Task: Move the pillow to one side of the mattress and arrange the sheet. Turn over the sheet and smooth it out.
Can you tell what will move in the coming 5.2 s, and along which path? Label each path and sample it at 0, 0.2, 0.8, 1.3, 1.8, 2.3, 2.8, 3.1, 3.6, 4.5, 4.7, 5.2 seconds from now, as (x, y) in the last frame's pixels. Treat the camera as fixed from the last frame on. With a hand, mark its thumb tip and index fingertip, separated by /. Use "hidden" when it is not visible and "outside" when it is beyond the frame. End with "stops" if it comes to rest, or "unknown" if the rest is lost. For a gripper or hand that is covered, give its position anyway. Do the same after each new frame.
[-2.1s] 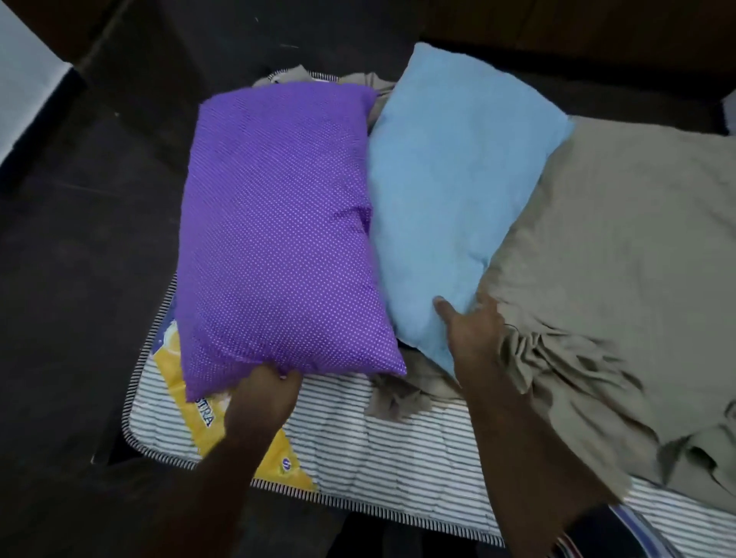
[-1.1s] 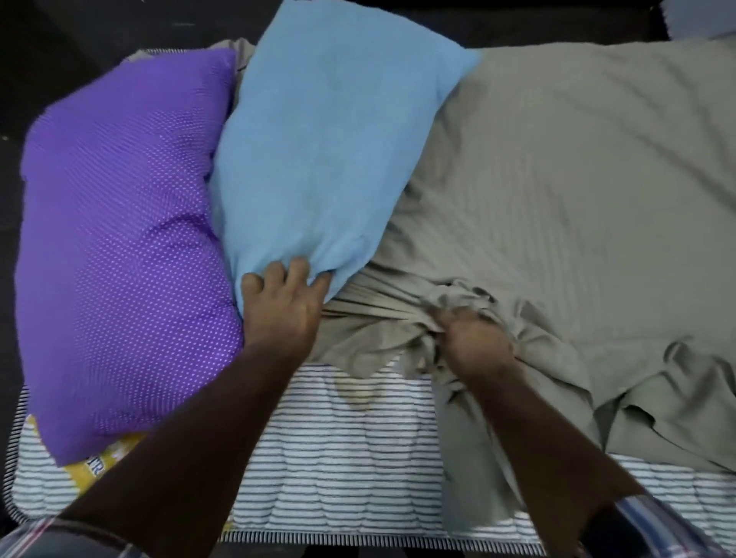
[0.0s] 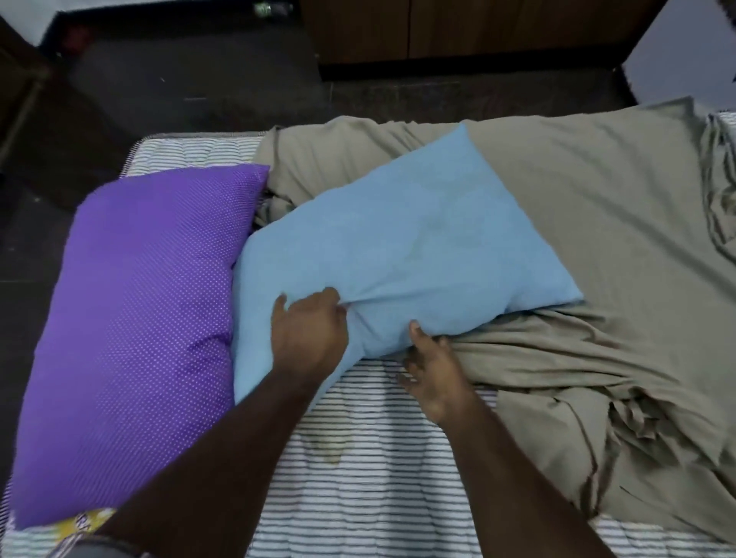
light blue pillow: (397, 247) (372, 237) (180, 293) (180, 295) (213, 298) (234, 292) stops
large khaki bed sheet: (615, 299) (615, 299) (615, 299) (482, 271) (559, 257) (640, 273) (695, 295) outside outside outside outside outside
left hand: (338, 307)/(332, 316) (298, 255)/(299, 266) (53, 318)/(78, 324) (275, 326)/(257, 290) (329, 378)/(313, 333) (459, 352)/(424, 341) (572, 459)/(592, 456) outside outside unknown
right hand: (408, 320)/(414, 315) (391, 277)/(437, 242) (181, 341)/(225, 290) (336, 331)/(348, 304) (505, 325)/(487, 305) (618, 316)/(612, 304) (643, 449)/(633, 398) outside/(711, 457) outside outside unknown

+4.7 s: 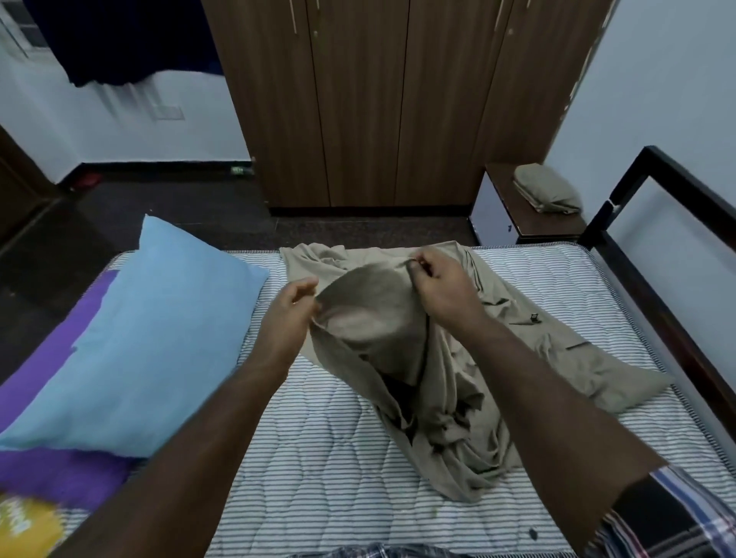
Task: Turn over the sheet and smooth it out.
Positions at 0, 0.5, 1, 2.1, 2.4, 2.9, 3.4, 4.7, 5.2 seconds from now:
large khaki bed sheet: (425, 351) (406, 358) (400, 358) (404, 366) (406, 370) (413, 363) (410, 359) (410, 364) (406, 366)
left hand: (319, 299)/(326, 283) (312, 232)/(318, 238) (288, 247)/(300, 250) (270, 272)/(269, 292) (373, 304)/(363, 262) (330, 276)/(322, 300) (290, 284)/(294, 303) (336, 295)/(343, 299) (370, 329)/(370, 330)
right hand: (411, 262)/(407, 270) (404, 332)/(396, 322) (393, 310)/(398, 321) (456, 294)/(443, 286) (388, 278)/(376, 278) (476, 322)/(461, 314) (479, 238)/(479, 267) (445, 265)/(448, 290) (408, 260)/(421, 282)

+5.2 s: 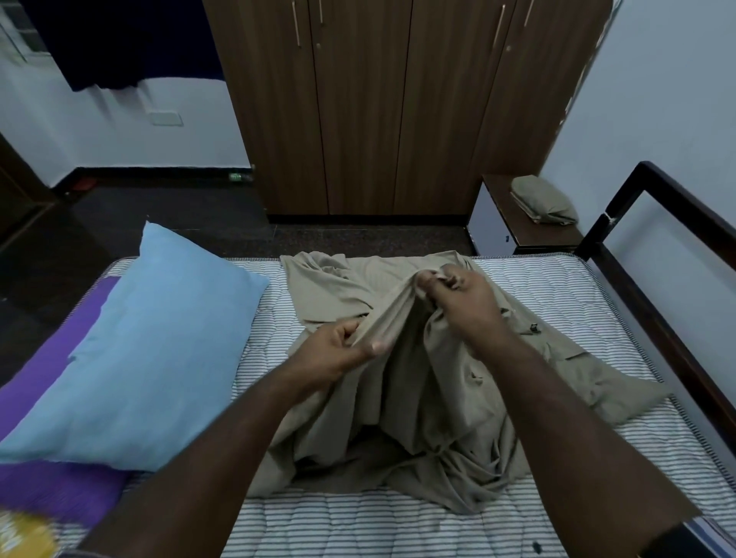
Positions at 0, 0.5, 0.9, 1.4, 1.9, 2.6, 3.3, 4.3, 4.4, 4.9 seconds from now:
large khaki bed sheet: (420, 380) (420, 384) (422, 376) (421, 373) (424, 371) (428, 376) (429, 377) (432, 344) (433, 345) (423, 340)
left hand: (382, 341)/(381, 343) (375, 315)/(381, 295) (360, 345)/(367, 328) (342, 343)/(339, 335) (335, 350)/(338, 347) (349, 378)/(353, 381) (372, 342)/(366, 339) (364, 248)/(368, 263) (357, 258)/(362, 270) (323, 278)/(339, 286)
right hand: (420, 273)/(433, 295) (376, 303)/(384, 293) (403, 286)/(423, 298) (425, 255)/(432, 267) (454, 244)/(459, 248) (400, 294)/(409, 296) (389, 315)/(393, 320) (357, 299)/(358, 273) (370, 290)/(372, 291) (392, 259)/(395, 265)

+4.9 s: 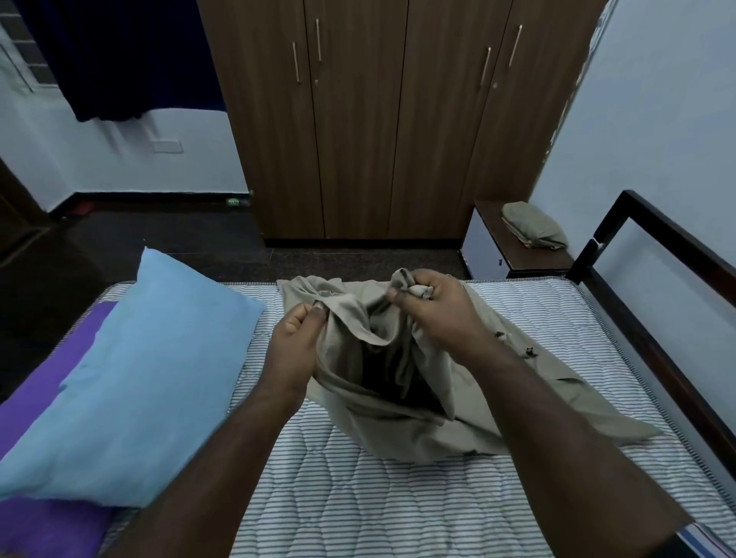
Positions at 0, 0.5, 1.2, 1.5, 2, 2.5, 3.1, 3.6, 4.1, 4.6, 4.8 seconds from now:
large khaki bed sheet: (420, 368) (427, 386) (419, 369) (423, 378) (428, 386) (425, 394) (424, 387) (405, 373) (384, 381) (397, 400) (396, 410)
left hand: (322, 306)/(337, 314) (371, 340)/(368, 330) (341, 372)/(356, 358) (355, 324)/(330, 301) (356, 327)/(356, 322) (384, 335)/(373, 310) (342, 328)/(352, 331) (285, 314)/(279, 326) (289, 318)/(287, 337) (326, 363)/(324, 365) (300, 342)/(300, 356)
right hand: (389, 288)/(392, 293) (366, 339)/(378, 343) (386, 273)/(382, 274) (382, 295)/(377, 297) (365, 327)/(371, 292) (376, 326)/(361, 314) (345, 370)/(353, 341) (335, 364)/(329, 366) (308, 370)/(300, 374) (320, 345)/(317, 343) (303, 386)/(317, 376)

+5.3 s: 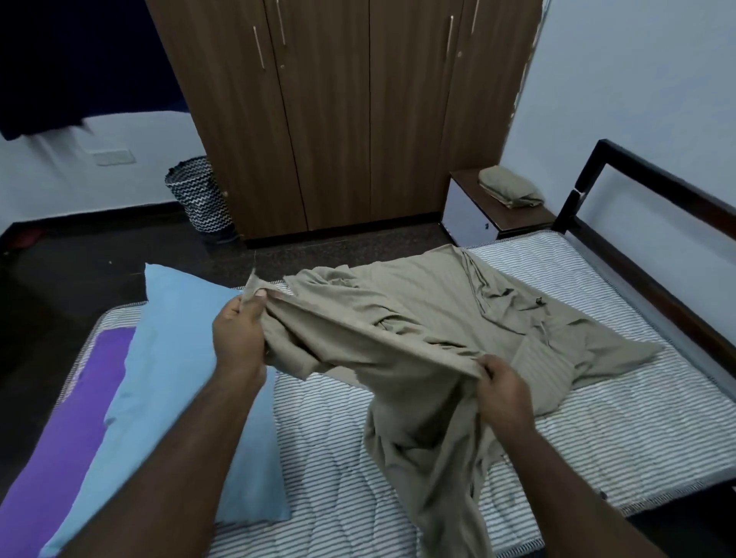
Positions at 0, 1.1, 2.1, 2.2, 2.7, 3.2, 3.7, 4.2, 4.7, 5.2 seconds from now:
large khaki bed sheet: (443, 351) (437, 341) (431, 341) (435, 338) (427, 346) (407, 343) (411, 344) (407, 349) (402, 346) (406, 358)
left hand: (266, 292)/(263, 305) (386, 339)/(384, 341) (329, 281)/(336, 297) (366, 300)/(372, 316) (371, 317)/(356, 338) (296, 294)/(297, 310) (387, 324)/(389, 311) (366, 300)/(381, 288) (282, 250)/(286, 253) (383, 315)/(387, 318)
right hand: (484, 380)/(473, 366) (371, 345)/(388, 343) (371, 351)/(376, 355) (366, 346)/(367, 344) (428, 366)/(415, 342) (483, 316)/(470, 298) (389, 285)/(388, 301) (401, 279)/(393, 280) (437, 349)/(460, 352) (390, 328)/(400, 314)

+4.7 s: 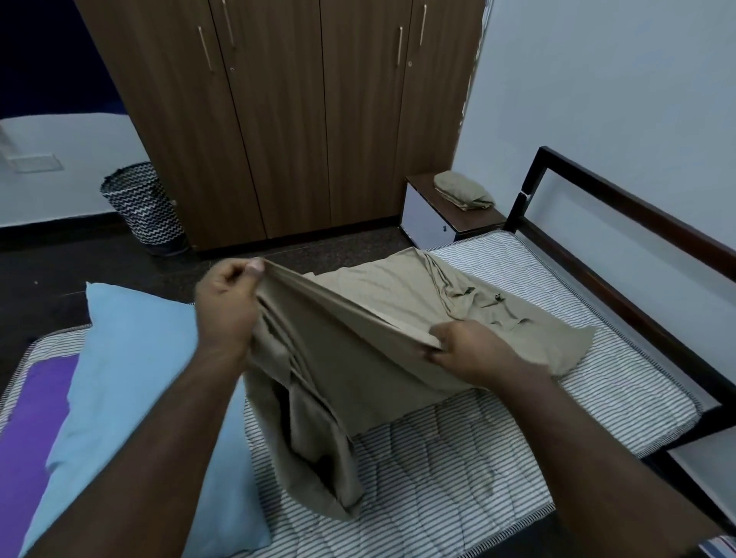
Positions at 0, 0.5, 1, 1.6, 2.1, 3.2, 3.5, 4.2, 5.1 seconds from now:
large khaki bed sheet: (385, 351) (392, 363) (373, 349) (378, 368) (374, 365) (377, 367) (377, 364) (335, 352) (360, 349)
left hand: (255, 261)/(259, 265) (365, 322)/(369, 325) (292, 263)/(300, 275) (336, 284)/(354, 282) (272, 274)/(285, 285) (356, 306)/(368, 310) (349, 301)/(342, 299) (132, 215)/(129, 189) (225, 385)/(227, 383)
right hand: (418, 351)/(439, 352) (374, 334)/(382, 319) (449, 319)/(434, 293) (447, 319)/(432, 297) (480, 330)/(471, 309) (446, 310)/(422, 299) (448, 269)/(442, 257) (422, 261)/(407, 250) (314, 397)/(318, 399)

